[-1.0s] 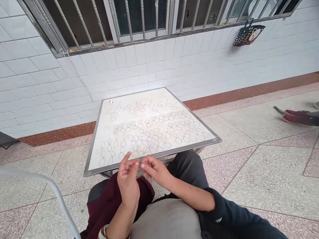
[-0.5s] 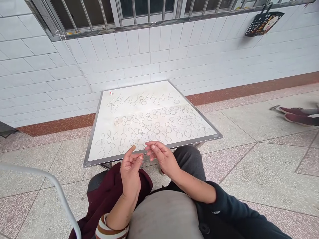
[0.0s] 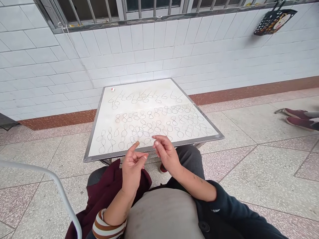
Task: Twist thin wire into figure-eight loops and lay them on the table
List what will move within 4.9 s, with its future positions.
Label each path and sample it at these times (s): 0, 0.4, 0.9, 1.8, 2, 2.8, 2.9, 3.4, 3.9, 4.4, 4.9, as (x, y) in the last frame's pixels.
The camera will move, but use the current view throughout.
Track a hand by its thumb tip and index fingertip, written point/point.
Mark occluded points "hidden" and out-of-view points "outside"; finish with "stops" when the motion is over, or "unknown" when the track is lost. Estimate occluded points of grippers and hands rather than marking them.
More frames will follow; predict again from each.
thin dark wire piece: (149, 147) (145, 154) stops
right hand: (156, 142)/(152, 138) (155, 153)/(143, 156) (151, 154)/(146, 158) (147, 151)/(146, 152) (146, 152)/(146, 153) (143, 152)/(143, 152) (142, 151)/(143, 152) (142, 149)/(140, 150) (145, 150)/(143, 154) stops

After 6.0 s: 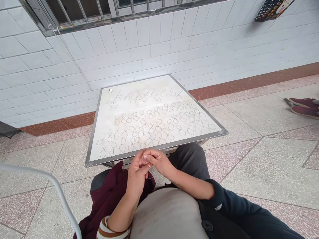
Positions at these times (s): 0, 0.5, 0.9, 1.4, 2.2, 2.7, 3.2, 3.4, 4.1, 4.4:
left hand: (150, 163)/(145, 150) (150, 162)/(144, 150) (149, 162)/(145, 150) (143, 158)/(140, 148) (139, 157)/(135, 148) (141, 158)/(136, 149) (141, 157)/(136, 149) (142, 157)/(137, 150) (139, 155)/(131, 150) (139, 155)/(132, 150)
right hand: (144, 156)/(145, 160) (143, 155)/(144, 158) (145, 154)/(144, 157) (149, 153)/(146, 153) (148, 155)/(147, 153) (147, 157)/(146, 157) (146, 158)/(147, 158) (145, 158)/(146, 159) (143, 161)/(139, 161) (144, 162)/(137, 161)

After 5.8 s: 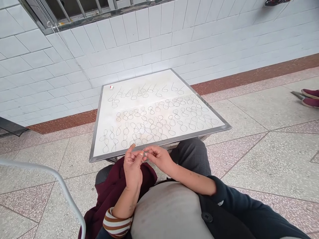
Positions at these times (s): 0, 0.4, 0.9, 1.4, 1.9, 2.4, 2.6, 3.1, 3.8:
thin dark wire piece: (144, 152) (144, 151) (145, 152) (144, 153) (144, 153) (145, 152) (145, 152) (147, 147) (131, 132)
left hand: (142, 152)/(134, 145) (139, 151)/(135, 144) (142, 153)/(136, 145) (142, 153)/(137, 145) (141, 153)/(135, 146) (141, 153)/(136, 146) (140, 153)/(136, 147) (147, 157)/(145, 151) (143, 158)/(146, 154)
right hand: (146, 154)/(144, 153) (147, 153)/(144, 150) (146, 154)/(144, 151) (146, 153)/(144, 153) (146, 153)/(143, 152) (148, 150)/(144, 152) (148, 150)/(144, 150) (148, 146)/(144, 144) (132, 132)/(132, 134)

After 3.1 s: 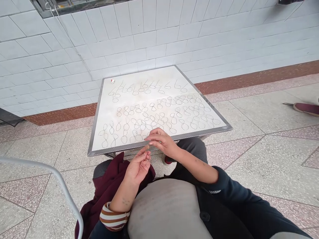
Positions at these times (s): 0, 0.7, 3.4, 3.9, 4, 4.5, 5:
thin dark wire piece: (148, 144) (132, 128) hidden hidden hidden hidden hidden
thin dark wire piece: (116, 98) (116, 98) (113, 100) (112, 103) (112, 104) (110, 112) (126, 127)
right hand: (150, 143)/(145, 141) (133, 128)/(133, 130) (117, 102)/(116, 103) (116, 105)/(116, 106) (115, 105)/(115, 106) (121, 116)/(124, 117) (138, 148)/(133, 148)

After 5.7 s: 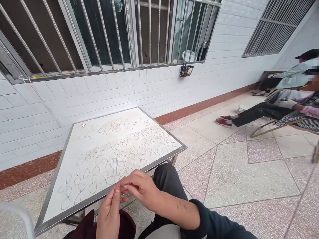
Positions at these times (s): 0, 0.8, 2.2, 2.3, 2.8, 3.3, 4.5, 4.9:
thin dark wire piece: (117, 173) (126, 177) (128, 185) (128, 186) (126, 189) (124, 188) (125, 192) (125, 196)
left hand: (118, 189)/(121, 182) (123, 192)/(125, 183) (125, 196)/(127, 189) (126, 196)/(126, 188) (125, 197)/(118, 188) (122, 196)/(115, 188) (125, 196)/(117, 183) (127, 198)/(119, 183)
right hand: (126, 186)/(119, 185) (132, 188)/(131, 188) (132, 178)/(129, 180) (133, 177)/(130, 178) (132, 178)/(129, 180) (131, 179)/(129, 179) (135, 184)/(124, 190) (132, 190)/(125, 197)

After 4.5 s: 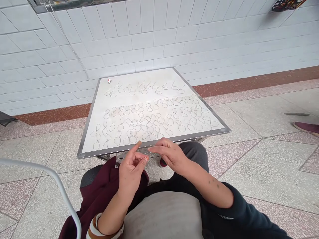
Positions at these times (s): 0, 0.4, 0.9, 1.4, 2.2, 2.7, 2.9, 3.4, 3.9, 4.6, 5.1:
thin dark wire piece: (149, 153) (148, 156) (146, 156) (145, 156) (144, 157) (143, 158) (143, 156) (143, 157) (144, 158) (143, 156) (143, 155)
left hand: (148, 157)/(141, 143) (149, 159)/(142, 143) (148, 159)/(143, 145) (147, 158)/(143, 146) (145, 159)/(142, 148) (144, 159)/(141, 148) (143, 157)/(139, 146) (145, 158)/(140, 146) (146, 159)/(140, 145) (142, 156)/(136, 145) (141, 155)/(136, 145)
right hand: (160, 150)/(148, 152) (156, 154)/(147, 157) (154, 155)/(150, 160) (154, 155)/(151, 162) (146, 154)/(144, 156) (143, 155)/(141, 157) (142, 154)/(142, 150) (144, 154)/(142, 156) (144, 155)/(144, 160) (146, 153)/(143, 154) (144, 154)/(143, 152)

